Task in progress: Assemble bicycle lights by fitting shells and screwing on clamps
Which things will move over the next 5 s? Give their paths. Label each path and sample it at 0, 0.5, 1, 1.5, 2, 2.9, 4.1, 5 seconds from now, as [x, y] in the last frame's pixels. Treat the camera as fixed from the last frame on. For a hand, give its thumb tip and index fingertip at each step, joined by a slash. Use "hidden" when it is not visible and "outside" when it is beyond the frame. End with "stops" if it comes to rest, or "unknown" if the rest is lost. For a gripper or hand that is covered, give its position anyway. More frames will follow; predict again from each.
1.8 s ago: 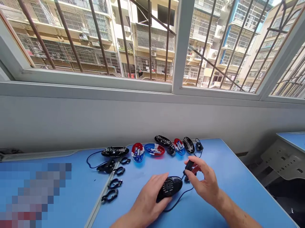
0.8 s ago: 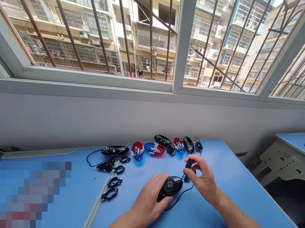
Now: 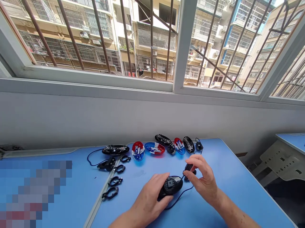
right hand: [187, 170]/[185, 163] [189, 170]/[183, 162] [188, 168]/[185, 161] [185, 172]/[185, 162] [187, 172]/[181, 162] [185, 174]/[180, 166] [187, 168]/[184, 159] [188, 170]/[185, 160]

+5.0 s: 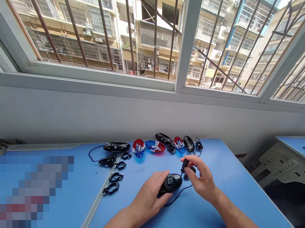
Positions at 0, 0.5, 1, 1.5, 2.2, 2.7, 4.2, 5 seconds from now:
oval bicycle light with red-blue shell and cable: [170, 184] [169, 185] [170, 184] [170, 184] [170, 184] [170, 185] [170, 185] [159, 171]
black-handled screwdriver: [184, 166] [185, 167] [187, 167] [187, 167] [187, 167] [187, 167] [189, 166] [172, 193]
left hand: [166, 193]/[172, 175] [167, 193]/[172, 175] [166, 193]/[172, 175] [167, 194]/[172, 175] [166, 194]/[172, 175] [167, 193]/[173, 176] [167, 193]/[173, 176] [157, 178]/[161, 165]
right hand: [188, 168]/[185, 158] [188, 168]/[185, 159] [187, 167]/[186, 158] [187, 168]/[185, 159] [188, 168]/[187, 158] [188, 169]/[186, 160] [190, 168]/[189, 156] [176, 195]/[180, 194]

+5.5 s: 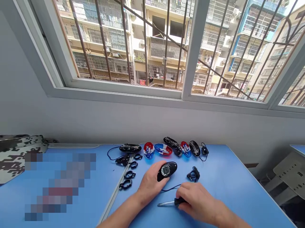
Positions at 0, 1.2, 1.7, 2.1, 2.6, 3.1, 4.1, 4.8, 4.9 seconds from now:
oval bicycle light with red-blue shell and cable: [166, 170] [170, 170] [171, 167] [171, 167] [170, 167] [170, 166] [169, 170] [167, 164] [167, 164]
left hand: [165, 177]/[168, 164] [165, 178]/[170, 161] [158, 175]/[166, 162] [158, 172]/[166, 163] [158, 172]/[165, 163] [158, 173]/[166, 163] [169, 174]/[171, 164] [167, 164]/[168, 159] [168, 163]/[169, 161]
right hand: [182, 206]/[178, 202] [172, 165]/[173, 168] [175, 169]/[173, 163] [176, 171]/[172, 163] [177, 172]/[172, 162] [177, 173]/[173, 162] [179, 162]/[177, 157] [178, 159]/[176, 160] [177, 159]/[176, 160]

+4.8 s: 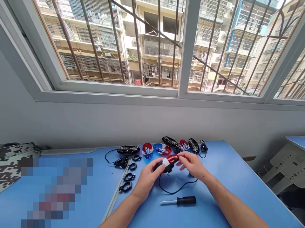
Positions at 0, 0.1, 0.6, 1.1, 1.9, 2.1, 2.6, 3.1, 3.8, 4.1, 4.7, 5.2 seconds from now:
oval bicycle light with red-blue shell and cable: [166, 163] [167, 163] [165, 173] [158, 168] [156, 174] [153, 179] [155, 192] [155, 194] [156, 195] [156, 195] [159, 197] [162, 203]
black-handled screwdriver: [180, 201] [180, 201] [180, 201] [180, 201] [193, 172] [186, 155] [184, 166] [182, 170] [181, 171] [181, 170] [185, 171] [187, 178]
left hand: [166, 163]/[167, 159] [167, 163]/[169, 160] [168, 164]/[173, 166] [160, 160]/[162, 161] [159, 160]/[162, 162] [159, 164]/[160, 167] [161, 174]/[163, 170] [162, 173]/[164, 173] [163, 174]/[165, 175] [163, 175]/[165, 176] [165, 177]/[165, 174] [170, 189]/[174, 187]
right hand: [177, 158]/[175, 159] [177, 158]/[175, 159] [175, 162]/[173, 161] [195, 203]/[191, 202] [203, 171]/[203, 172] [198, 156]/[197, 154] [192, 165]/[192, 163] [190, 169]/[190, 166] [189, 170]/[189, 167] [190, 168]/[189, 166] [194, 169]/[193, 164] [190, 176]/[187, 172]

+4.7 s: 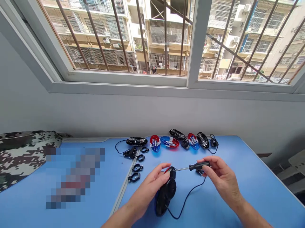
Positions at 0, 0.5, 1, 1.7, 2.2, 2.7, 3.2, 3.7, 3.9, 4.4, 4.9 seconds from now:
oval bicycle light with red-blue shell and cable: [166, 191] [169, 197] [170, 184] [180, 186] [176, 187] stops
black-handled screwdriver: [194, 167] [197, 178] [193, 173] [196, 163] [195, 164] [212, 149] [229, 141] [197, 164] [195, 167] [194, 168] [193, 169]
left hand: [172, 172]/[172, 168] [178, 185]/[181, 182] [172, 195]/[178, 180] [182, 197]/[186, 185] [175, 199]/[180, 181] [172, 194]/[179, 181] [171, 192]/[180, 177] [173, 196]/[180, 182] stops
right hand: [204, 166]/[203, 161] [200, 175]/[196, 170] [194, 169]/[191, 166] [202, 157]/[200, 151] [200, 153]/[199, 150] [219, 143]/[220, 136] [239, 137]/[240, 132] [201, 161]/[202, 151] [198, 167]/[197, 156] [196, 169]/[195, 159] [196, 170]/[193, 159]

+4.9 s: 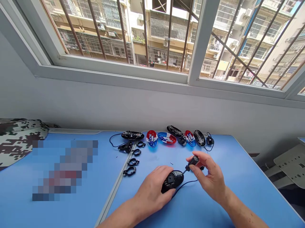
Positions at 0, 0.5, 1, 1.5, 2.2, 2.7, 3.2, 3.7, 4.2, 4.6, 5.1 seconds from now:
oval bicycle light with red-blue shell and cable: [172, 181] [172, 181] [172, 181] [172, 181] [172, 181] [172, 182] [171, 181] [168, 177] stops
black-handled screwdriver: [191, 164] [189, 165] [189, 166] [190, 167] [188, 169] [190, 166] [191, 166] [191, 163] [215, 150] [216, 167] [211, 166]
left hand: [170, 189]/[176, 178] [169, 189]/[176, 179] [169, 189]/[176, 178] [169, 189]/[176, 179] [169, 190]/[176, 180] [169, 189]/[176, 177] [168, 188]/[175, 178] [164, 184]/[171, 175] [164, 181]/[169, 172] [164, 183]/[169, 167] [164, 184]/[169, 173]
right hand: [193, 165]/[192, 154] [192, 168]/[189, 156] [193, 169]/[189, 158] [192, 168]/[190, 159] [191, 171]/[188, 161] [191, 169]/[189, 159] [192, 168]/[189, 158] [193, 164]/[191, 159] [212, 148]/[214, 147] [218, 168]/[218, 169] [216, 168]/[213, 162]

